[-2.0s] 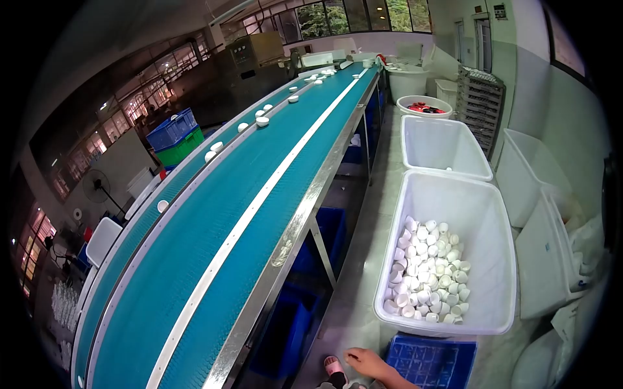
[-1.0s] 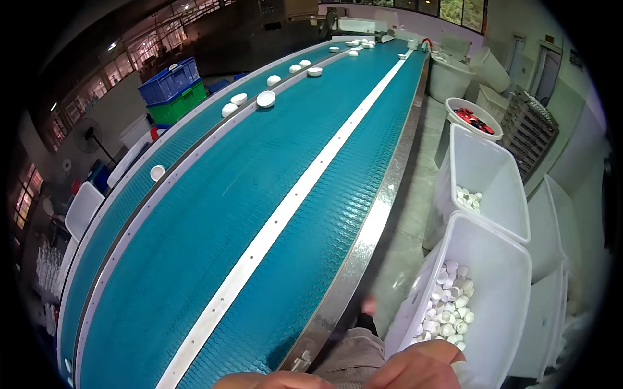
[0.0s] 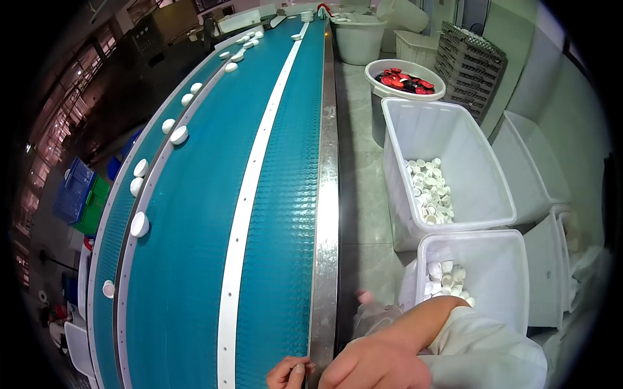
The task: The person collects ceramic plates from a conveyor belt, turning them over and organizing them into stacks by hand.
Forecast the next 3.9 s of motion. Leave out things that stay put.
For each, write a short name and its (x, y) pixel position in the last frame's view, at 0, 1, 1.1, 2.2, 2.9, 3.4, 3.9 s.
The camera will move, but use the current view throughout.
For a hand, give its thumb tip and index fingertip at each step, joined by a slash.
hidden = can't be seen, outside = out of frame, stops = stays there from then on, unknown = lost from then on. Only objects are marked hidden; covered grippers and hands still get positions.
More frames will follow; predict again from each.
left hand: (304, 364)/(309, 357) (306, 130)/(312, 134) (307, 124)/(312, 128) (307, 59)/(309, 62) (308, 39)/(311, 42) (317, 34)/(318, 38) (316, 31)/(316, 35)
right hand: outside (342, 37)/(338, 35) (337, 37)/(333, 36) outside (322, 2)/(319, 1) (319, 24)/(317, 23) (321, 22)/(319, 22)

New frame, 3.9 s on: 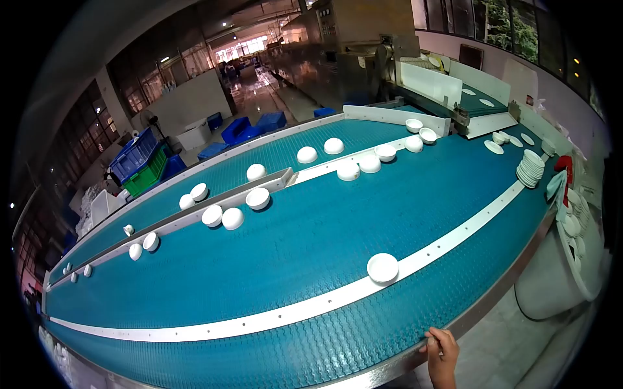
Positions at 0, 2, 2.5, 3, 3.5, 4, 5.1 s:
white ceramic plate: hidden (509, 130) (509, 130) (509, 130) (457, 161) (457, 165) (507, 196)
white ceramic plate: hidden (532, 131) (532, 131) (532, 131) (496, 166) (503, 184) hidden
left hand: (302, 374)/(306, 371) (576, 153)/(579, 147) (570, 125)/(568, 119) (543, 142)/(540, 136) (464, 170)/(457, 161) (452, 176)/(449, 174) (497, 198)/(488, 200)
right hand: (433, 338)/(431, 330) (556, 163)/(553, 160) (567, 121)/(563, 113) (538, 135)/(534, 128) (496, 174)/(495, 164) (505, 172)/(499, 168) (519, 198)/(515, 194)

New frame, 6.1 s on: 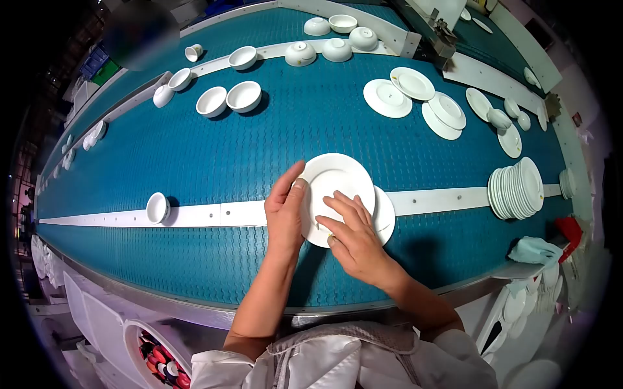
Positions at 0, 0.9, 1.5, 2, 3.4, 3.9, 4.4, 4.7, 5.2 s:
white ceramic plate: (334, 197) (412, 206) (435, 209) (435, 209) hidden hidden hidden hidden hidden
white ceramic plate: (387, 98) (387, 98) (387, 90) (489, 190) hidden hidden hidden hidden hidden
white ceramic plate: (412, 84) (412, 84) (412, 84) (412, 84) (412, 84) (412, 84) (409, 74) (417, 84) (438, 83)
white ceramic plate: (440, 122) (440, 122) (440, 122) (440, 122) (440, 122) (445, 115) (445, 174) stops
white ceramic plate: (478, 104) (478, 104) (478, 104) (478, 104) (478, 104) (478, 104) (478, 104) (438, 81) (465, 157)
small white bowl: (158, 207) (158, 207) (158, 207) (158, 207) (158, 207) (368, 127) (364, 103) stops
left hand: (301, 181)/(300, 163) (364, 220)/(363, 199) (395, 246)/(395, 241) (427, 241)/(427, 240) (368, 345)/(362, 350) (376, 120)/(366, 105) (393, 71)/(380, 64) (398, 86)/(389, 80) (407, 74)/(405, 78)
right hand: (335, 241)/(325, 222) (452, 178)/(449, 172) (392, 103)/(387, 96) (499, 167)/(494, 168) (493, 148)/(489, 137) (455, 133)/(446, 118) (481, 101)/(480, 98) (450, 75)/(453, 74) (484, 135)/(482, 131)

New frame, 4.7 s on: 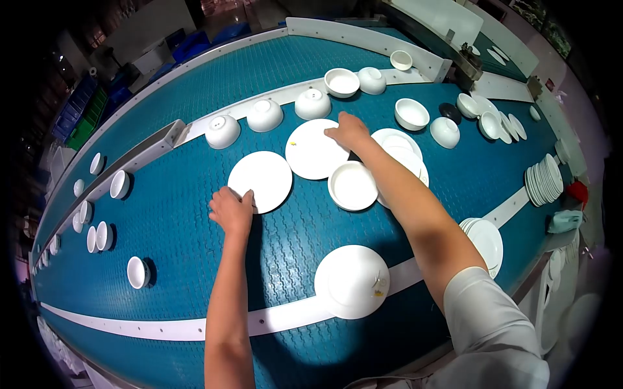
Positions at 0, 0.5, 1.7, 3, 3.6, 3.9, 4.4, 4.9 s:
white ceramic plate: (260, 182) (228, 197) hidden hidden hidden hidden hidden hidden
white ceramic plate: (316, 149) (364, 265) hidden hidden hidden hidden hidden hidden
white ceramic plate: (409, 173) (409, 173) (480, 228) hidden hidden hidden hidden hidden
white ceramic plate: (399, 145) (399, 145) (380, 145) (483, 209) (493, 192) hidden hidden hidden
white ceramic plate: hidden hidden (527, 126) (507, 129) (534, 150) (510, 185) (519, 175) hidden
white ceramic plate: hidden hidden (510, 131) (510, 131) (510, 131) (517, 150) (537, 141) (527, 165)
left hand: (242, 193)/(229, 190) (193, 201)/(196, 206) (413, 237)/(405, 218) (481, 204)/(468, 192) (496, 179)/(483, 174) (500, 185)/(487, 173) (510, 173)/(498, 163) (515, 163)/(507, 151)
right hand: (326, 133)/(337, 125) (386, 219)/(385, 211) (395, 159)/(386, 144) (494, 128)/(489, 117) (541, 159)/(539, 153) (512, 153)/(501, 133) (536, 128)/(538, 133) (486, 124)/(476, 118)

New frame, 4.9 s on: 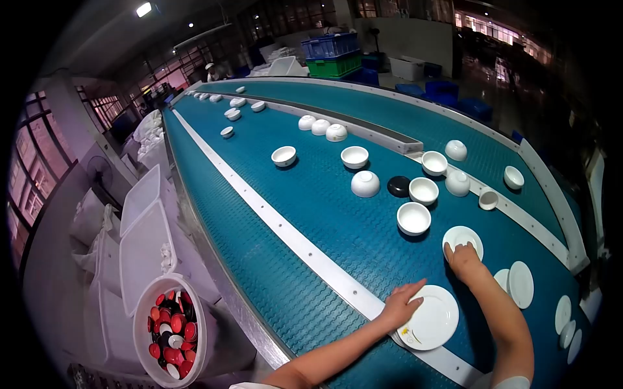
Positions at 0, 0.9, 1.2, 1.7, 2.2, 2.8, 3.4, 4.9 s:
white ceramic plate: (462, 243) (455, 318) (465, 309) hidden hidden hidden hidden hidden
white ceramic plate: (521, 284) (514, 265) (514, 250) (466, 304) (471, 301) hidden hidden hidden
white ceramic plate: (502, 282) (502, 282) (502, 282) (488, 247) (491, 271) (451, 282) hidden hidden
white ceramic plate: (563, 314) (563, 314) (563, 314) (563, 314) (563, 314) (547, 276) (528, 313) hidden
left hand: (420, 301)/(424, 281) (437, 307)/(432, 286) (440, 299)/(433, 282) (443, 297)/(436, 281) (456, 261)/(453, 265) (447, 269)/(443, 262) (497, 288)/(494, 284) (464, 274)/(454, 256)
right hand: (458, 263)/(450, 245) (503, 286)/(516, 271) (516, 275)/(517, 261) (478, 259)/(476, 241) (506, 257)/(505, 249) (523, 269)/(526, 256) (540, 288)/(541, 276) (490, 242)/(486, 235)

